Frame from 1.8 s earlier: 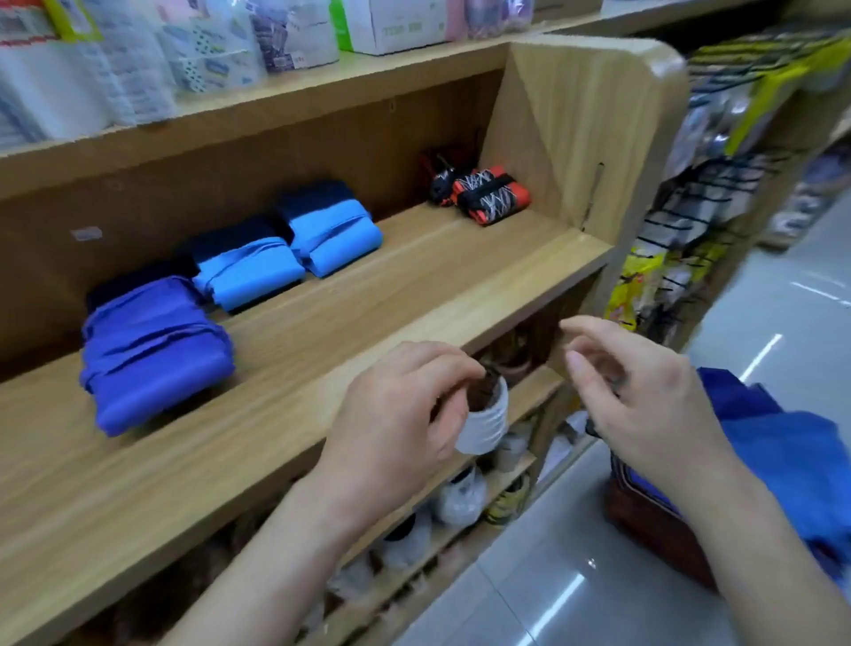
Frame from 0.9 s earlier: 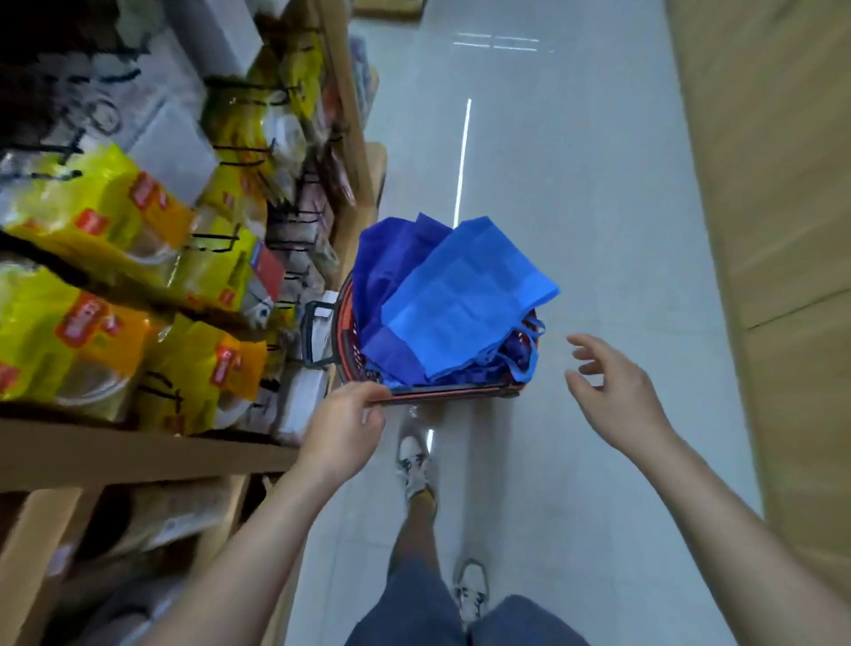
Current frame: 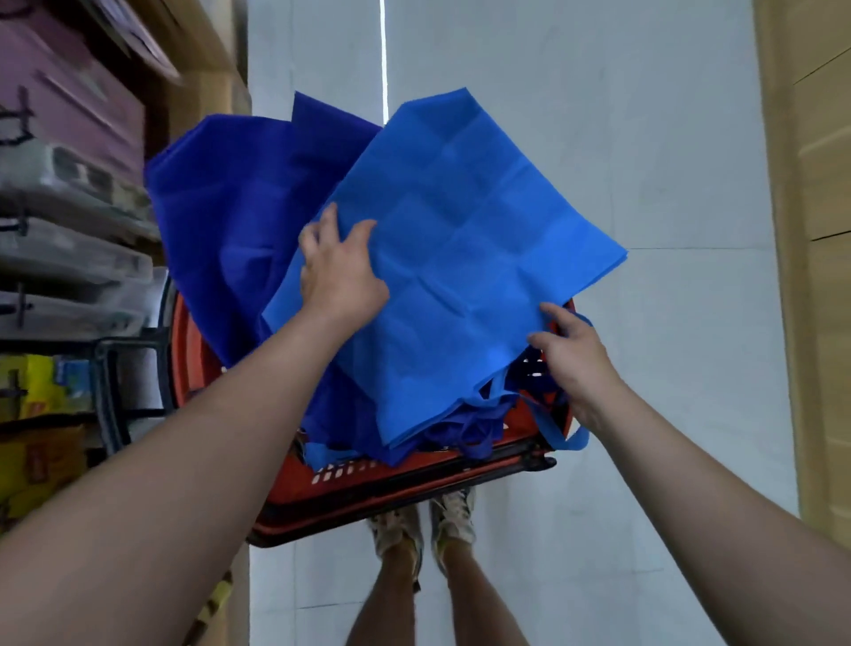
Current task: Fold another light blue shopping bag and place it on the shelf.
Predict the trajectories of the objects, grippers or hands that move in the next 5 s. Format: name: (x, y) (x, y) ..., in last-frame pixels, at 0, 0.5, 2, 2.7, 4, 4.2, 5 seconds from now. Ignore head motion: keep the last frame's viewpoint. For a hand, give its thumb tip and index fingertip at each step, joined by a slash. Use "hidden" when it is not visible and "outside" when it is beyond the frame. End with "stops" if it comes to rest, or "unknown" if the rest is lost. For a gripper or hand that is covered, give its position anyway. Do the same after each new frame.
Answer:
light blue shopping bag: (452, 260) (484, 200) hidden hidden hidden hidden hidden
left hand: (358, 282)/(366, 219) (285, 247)/(308, 214) unknown
right hand: (530, 336)/(529, 300) (622, 301)/(663, 271) unknown

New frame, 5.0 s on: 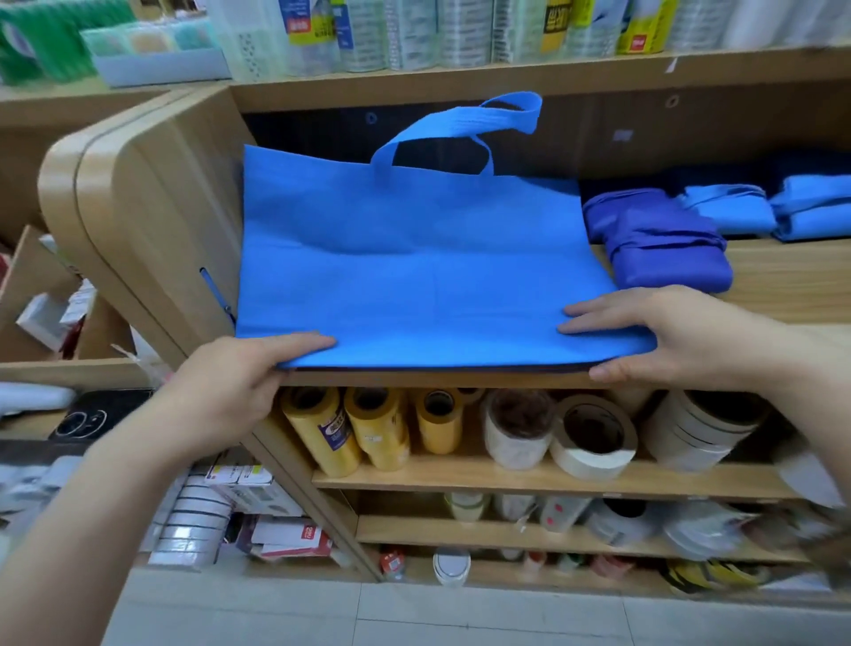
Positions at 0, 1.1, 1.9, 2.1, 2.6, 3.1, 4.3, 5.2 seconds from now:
light blue shopping bag: (423, 266) (432, 293) (464, 312) (456, 312) (439, 318) (443, 353) (447, 365) (435, 288)
left hand: (281, 361)/(338, 333) (372, 370)/(375, 301) (312, 326)/(295, 322) (293, 291)/(287, 266) (401, 339)/(401, 324) (426, 351)/(425, 276) (401, 361)/(429, 327) (416, 319)/(436, 296)
right hand: (587, 371)/(554, 326) (581, 296)/(573, 287) (638, 290)/(635, 292) (633, 279)/(654, 265) (635, 279)/(644, 259) (539, 215)/(548, 143) (517, 351)/(468, 326) (455, 294)/(463, 285)

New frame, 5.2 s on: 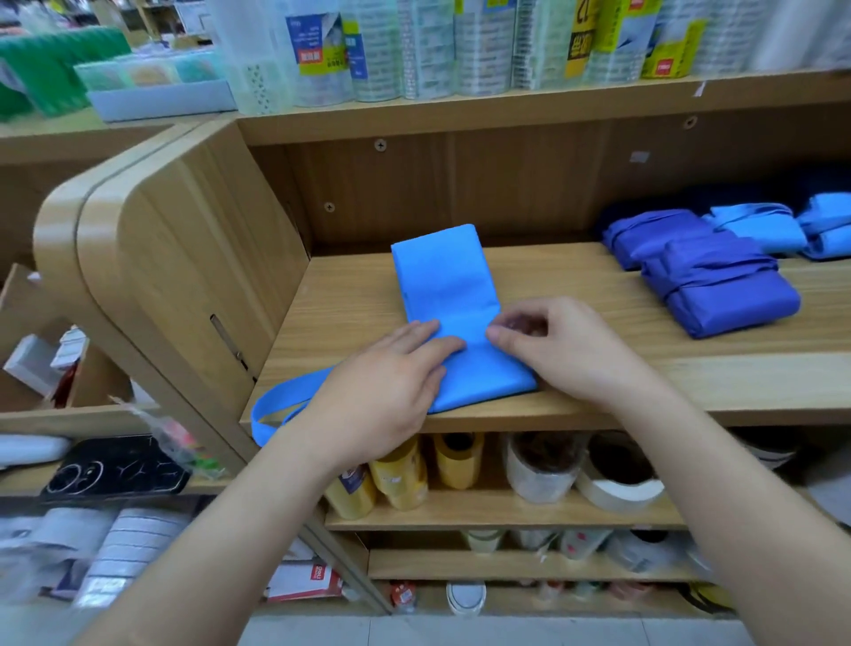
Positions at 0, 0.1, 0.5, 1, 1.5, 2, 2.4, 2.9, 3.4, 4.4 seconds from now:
light blue shopping bag: (459, 324) (462, 329) (476, 359) (473, 315) (468, 306) (472, 328) (482, 335) (546, 339) (576, 341) (633, 342)
left hand: (443, 359)/(460, 332) (444, 371)/(465, 344) (404, 463)/(465, 376) (451, 321)/(437, 337) (462, 330)/(438, 264) (489, 335)/(462, 300) (502, 370)/(468, 323) (340, 362)/(332, 346) (488, 386)/(490, 359) (448, 436)/(429, 431)
right hand: (482, 330)/(487, 319) (472, 309)/(499, 256) (447, 292)/(454, 260) (486, 241)/(464, 257) (504, 261)/(482, 253) (513, 275)/(490, 263) (448, 362)/(486, 317) (529, 367)/(554, 317) (545, 355)/(593, 322) (591, 343)/(617, 320)

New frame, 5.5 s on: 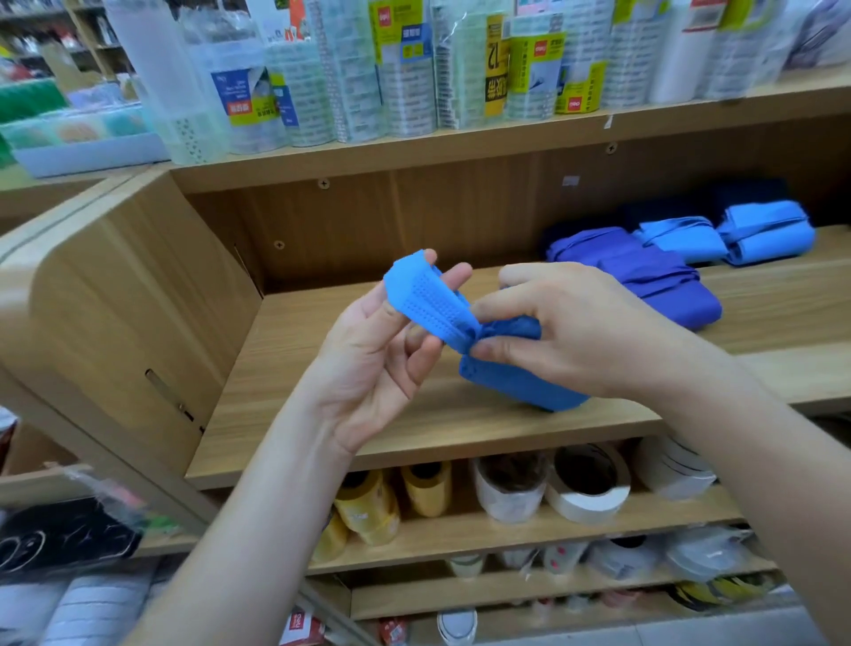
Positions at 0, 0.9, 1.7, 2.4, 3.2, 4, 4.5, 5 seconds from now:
light blue shopping bag: (519, 362) (530, 383) (490, 328) (497, 328) (518, 346) (499, 341) (501, 328) (472, 306)
left hand: (423, 285)/(447, 261) (344, 231)/(433, 229) (418, 274)/(420, 261) (459, 343)/(452, 311) (510, 357)/(482, 368) (482, 358)/(456, 340) (460, 329)/(476, 348) (490, 342)/(481, 354)
right hand: (467, 344)/(451, 331) (500, 377)/(471, 274) (507, 323)/(497, 295) (519, 281)/(519, 263) (525, 303)/(523, 290) (507, 296)/(514, 288) (513, 287)/(525, 279) (495, 280)/(507, 269)

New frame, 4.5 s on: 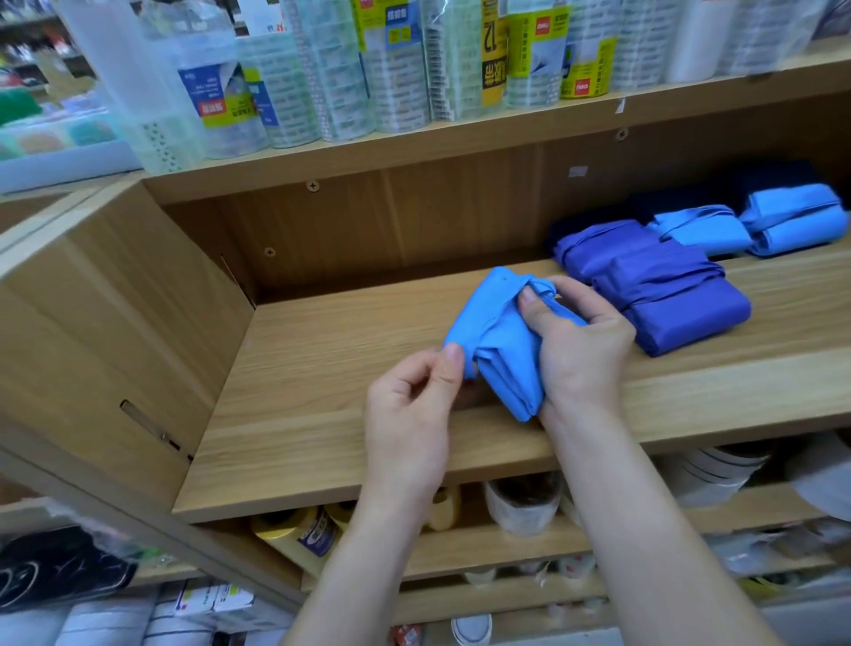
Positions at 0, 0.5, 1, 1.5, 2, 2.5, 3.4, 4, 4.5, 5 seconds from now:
light blue shopping bag: (508, 340) (475, 317) (491, 332) (485, 334) (485, 334) (501, 366) (497, 385) (498, 427) (613, 426) (835, 439)
left hand: (463, 344)/(481, 365) (496, 359)/(486, 373) (473, 362)/(463, 367) (476, 357)/(433, 301) (526, 388)/(497, 347) (496, 346)/(470, 302) (449, 329)/(472, 316) (524, 390)/(519, 356) (590, 469)/(583, 372) (797, 379)/(785, 359)
right hand: (520, 293)/(532, 283) (499, 288)/(513, 274) (513, 292)/(525, 276) (527, 281)/(523, 268) (537, 267)/(517, 320) (560, 261)/(513, 280) (494, 409)/(509, 310) (512, 434)/(490, 370) (662, 423)/(623, 371) outside

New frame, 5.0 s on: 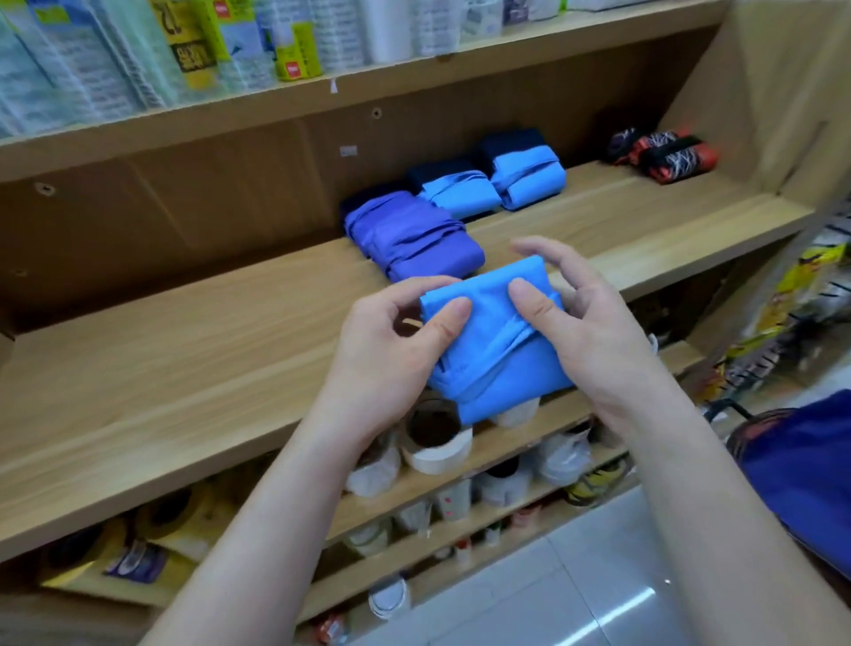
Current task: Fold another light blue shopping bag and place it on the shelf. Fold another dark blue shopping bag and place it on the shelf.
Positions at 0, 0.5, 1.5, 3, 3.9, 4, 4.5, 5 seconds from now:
light blue shopping bag: (496, 341) (549, 267) (503, 223) hidden hidden hidden hidden hidden
dark blue shopping bag: (804, 473) (804, 473) (804, 473) (804, 473) (804, 473) (804, 473) (815, 500) (837, 541)
folded dark blue shopping bag: (425, 246) (425, 246) (442, 233) hidden hidden hidden hidden hidden
left hand: (466, 301)/(465, 287) (531, 223)/(529, 225) (474, 259)/(438, 209) (818, 480)/(821, 487) (823, 455)/(835, 445) (828, 454)/(841, 444) outside (850, 496)/(828, 474)
right hand: (501, 288)/(508, 244) (567, 325)/(531, 210) (515, 254)/(512, 188) outside outside outside outside outside

